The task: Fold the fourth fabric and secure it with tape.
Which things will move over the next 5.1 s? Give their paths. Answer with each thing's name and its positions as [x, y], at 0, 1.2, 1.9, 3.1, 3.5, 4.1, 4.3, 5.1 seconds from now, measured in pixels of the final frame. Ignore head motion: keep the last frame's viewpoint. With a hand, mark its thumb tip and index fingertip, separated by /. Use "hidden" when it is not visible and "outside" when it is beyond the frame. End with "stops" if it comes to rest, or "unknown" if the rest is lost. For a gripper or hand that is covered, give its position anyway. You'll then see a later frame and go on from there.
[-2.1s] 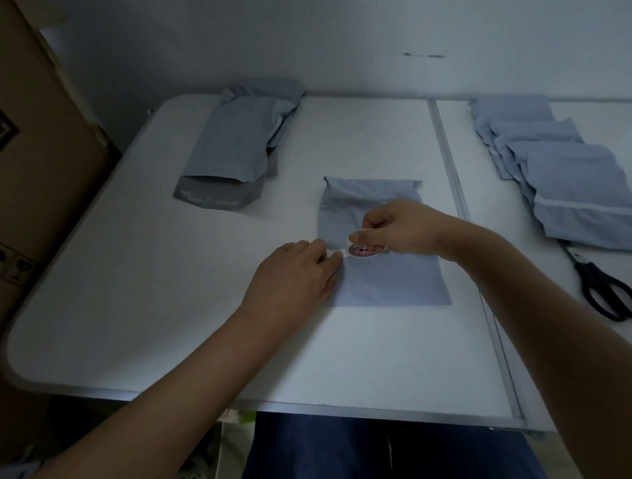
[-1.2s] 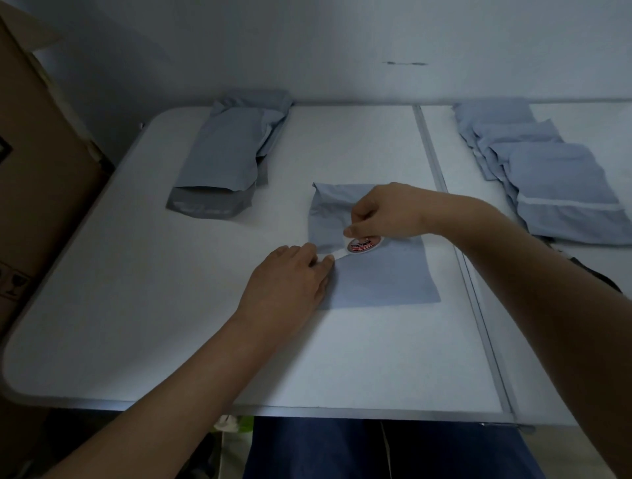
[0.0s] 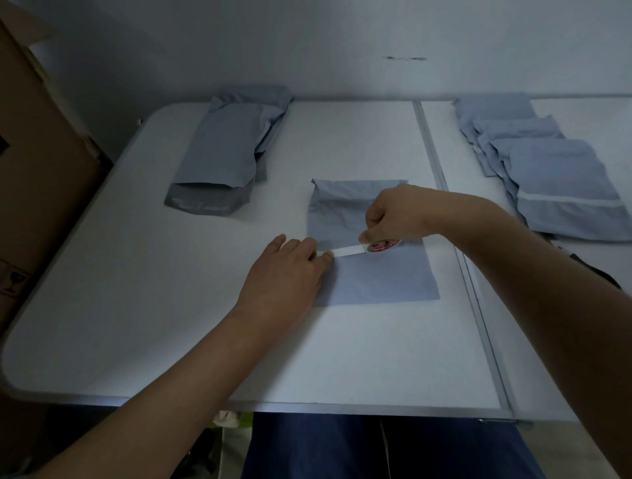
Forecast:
roll of white tape: [382, 242] [378, 242] [387, 245] [404, 242] [401, 243] [414, 240] [419, 239] [428, 231]
left hand: [314, 271]/[322, 254] [338, 275]/[359, 247] [341, 270]/[361, 242] [357, 270]/[362, 259] [359, 272]/[370, 254] [361, 272]/[375, 245] [361, 272]/[374, 245] [358, 278]/[374, 250]
right hand: [358, 234]/[380, 238] [364, 219]/[379, 241] [368, 227]/[401, 238] [379, 232]/[407, 243] [387, 226]/[407, 245] [397, 230]/[423, 239] [401, 232]/[425, 239] [407, 233]/[435, 233]

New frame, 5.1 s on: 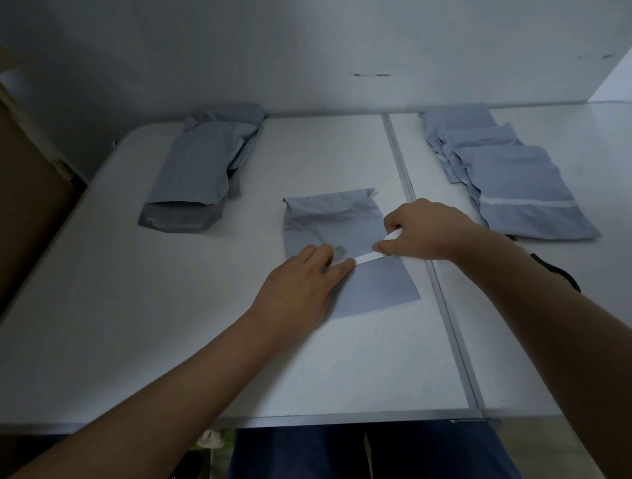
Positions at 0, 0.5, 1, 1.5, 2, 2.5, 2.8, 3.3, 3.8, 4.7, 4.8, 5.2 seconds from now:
roll of white tape: [394, 239] [390, 247] [393, 247] [404, 246] [409, 243] [408, 243] [406, 246] [411, 245] [418, 243] [419, 245] [418, 245] [422, 241]
left hand: [331, 287]/[345, 259] [348, 281]/[368, 241] [348, 277]/[371, 240] [345, 281]/[370, 241] [346, 282]/[371, 243] [371, 264]/[376, 257] [372, 270]/[377, 257] [372, 274]/[380, 256] [371, 275]/[380, 257] [382, 272]/[405, 243] [380, 274]/[402, 246] [384, 278]/[393, 249]
right hand: [375, 242]/[400, 240] [370, 234]/[381, 246] [382, 231]/[403, 245] [385, 231]/[412, 242] [387, 236]/[413, 241] [384, 237]/[413, 244] [389, 227]/[400, 242] [393, 234]/[416, 243] [399, 241]/[423, 243] [406, 222]/[417, 241] stops

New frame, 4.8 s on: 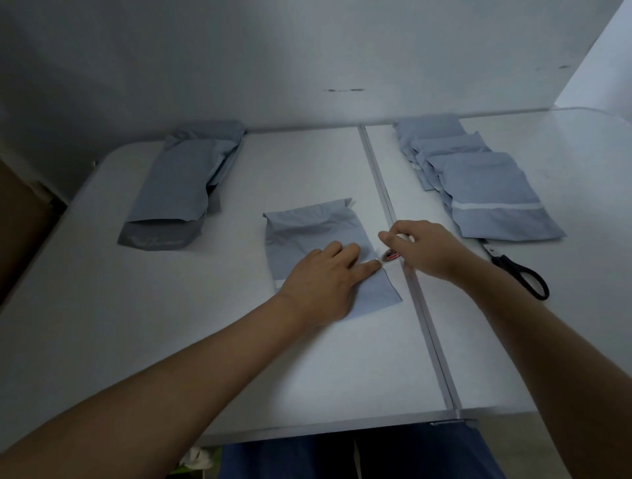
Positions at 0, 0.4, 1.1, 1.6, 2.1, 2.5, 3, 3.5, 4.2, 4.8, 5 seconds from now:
grey-blue fabric pouch: [326, 260] [326, 259] [316, 261] [316, 262] [316, 262] [317, 271] stops
black-handled scissors: [507, 265] [507, 265] [507, 265] [507, 265] [507, 265] [507, 265] [510, 270] [500, 283] [464, 322] [419, 332] [418, 335]
left hand: [358, 282]/[379, 254] [362, 285]/[371, 257] [354, 297]/[365, 263] [353, 298]/[366, 265] [355, 298]/[366, 265] [396, 264]/[392, 256] [386, 262]/[390, 257] [380, 260]/[386, 253] [373, 261]/[379, 258] [373, 257]/[379, 252] [373, 256]/[377, 251]
right hand: [379, 231]/[391, 249] [384, 231]/[389, 246] [373, 241]/[383, 257] [374, 246]/[391, 259] [379, 244]/[391, 257] [387, 239]/[385, 243] [511, 279]/[527, 269] [500, 283]/[522, 287] [435, 312]/[446, 334] [399, 328]/[407, 341] [399, 331]/[414, 343]

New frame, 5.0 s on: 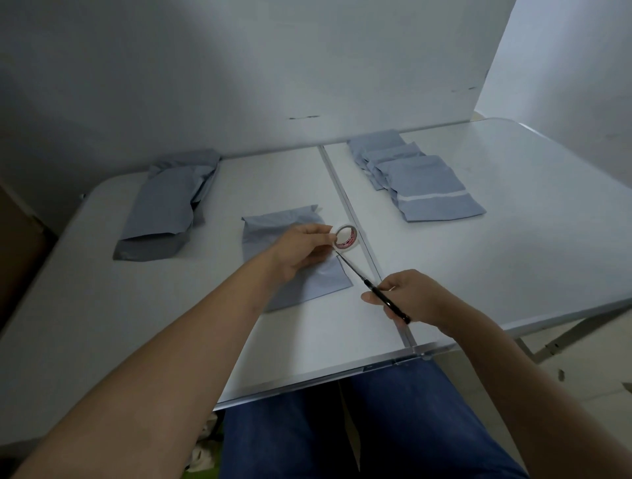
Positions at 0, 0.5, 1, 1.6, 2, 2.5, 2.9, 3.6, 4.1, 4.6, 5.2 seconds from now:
roll of white tape: [346, 237] [349, 238] [348, 240] [349, 240] [343, 229] [364, 230] [389, 246] stops
black-handled scissors: [373, 288] [366, 281] [365, 284] [365, 285] [366, 284] [423, 244] [430, 249] stops
left hand: [336, 240]/[339, 236] [340, 243]/[344, 239] [342, 244]/[342, 239] [341, 244]/[343, 239] [334, 234]/[335, 230] [361, 235]/[362, 228] [377, 253]/[393, 242] [293, 284]/[305, 257] [295, 285]/[301, 259] [295, 285]/[302, 260] [295, 287]/[295, 257]
right hand: [360, 292]/[375, 303] [352, 285]/[364, 296] [351, 288]/[363, 295] [353, 290]/[364, 296] [350, 285]/[363, 292] [419, 255]/[443, 255] [431, 256]/[454, 262] [312, 286]/[301, 261] [328, 278]/[332, 251] [319, 278]/[332, 245] [290, 290]/[303, 260]

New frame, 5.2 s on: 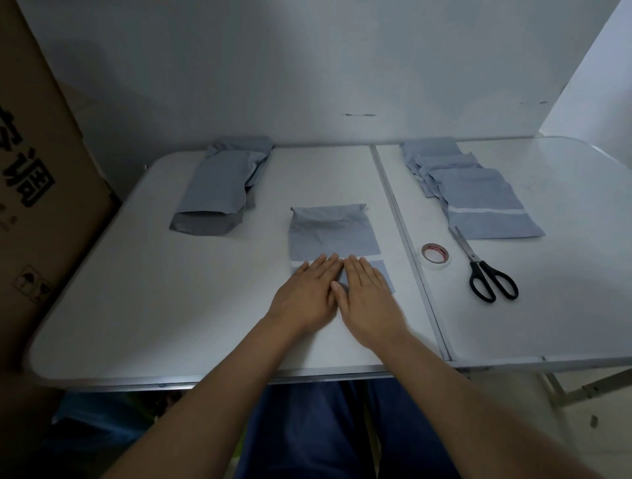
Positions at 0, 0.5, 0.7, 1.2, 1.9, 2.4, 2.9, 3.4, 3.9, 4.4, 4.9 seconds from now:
grey-blue fabric pouch: [336, 249] [335, 251] [336, 252] [336, 249] [335, 250] [335, 248] [338, 234] [334, 240] [334, 243] [334, 245] [367, 220]
left hand: [337, 282]/[340, 252] [323, 284]/[310, 254] [308, 285]/[297, 256] [327, 279]/[331, 255] [325, 283]/[331, 259] [328, 286]/[333, 274] [328, 235]/[325, 254] [293, 210]/[308, 218] [286, 253]/[276, 249] [293, 251]/[284, 242] [314, 198]/[318, 187]
right hand: [334, 283]/[347, 256] [331, 285]/[348, 258] [333, 284]/[347, 258] [342, 279]/[346, 257] [375, 278]/[378, 259] [377, 275]/[380, 253] [372, 262]/[382, 255] [386, 253]/[378, 247] [385, 251]/[375, 244] [372, 244]/[376, 240] [414, 193]/[416, 188]

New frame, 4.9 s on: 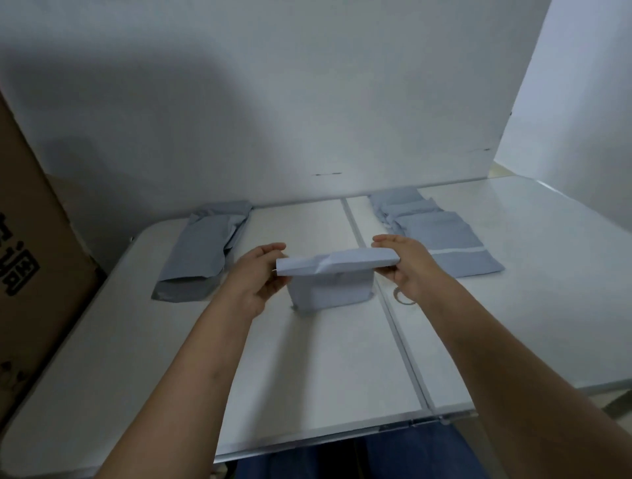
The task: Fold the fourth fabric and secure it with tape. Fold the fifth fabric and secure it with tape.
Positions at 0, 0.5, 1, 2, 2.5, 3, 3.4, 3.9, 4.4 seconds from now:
grey-blue fabric pouch: [334, 276] [444, 204] [466, 254] stops
grey-blue fabric pouch with dark flap: [197, 254] [197, 254] [197, 254] [197, 254] [197, 254] [197, 254] [202, 252] [237, 288] [271, 322]
left hand: [284, 259]/[287, 249] [403, 184]/[406, 175] [442, 264]/[450, 260] [446, 254]/[442, 239] [428, 247]/[425, 226] [299, 276]/[300, 261] [214, 285]/[201, 264] [263, 303]/[269, 303] [262, 317]/[263, 295]
right hand: [374, 246]/[374, 242] [486, 183]/[482, 179] [508, 246]/[503, 242] [450, 250]/[450, 237] [428, 233]/[432, 219] [320, 267]/[320, 252] [276, 283]/[276, 268] [298, 296]/[267, 274] [320, 331]/[305, 331]

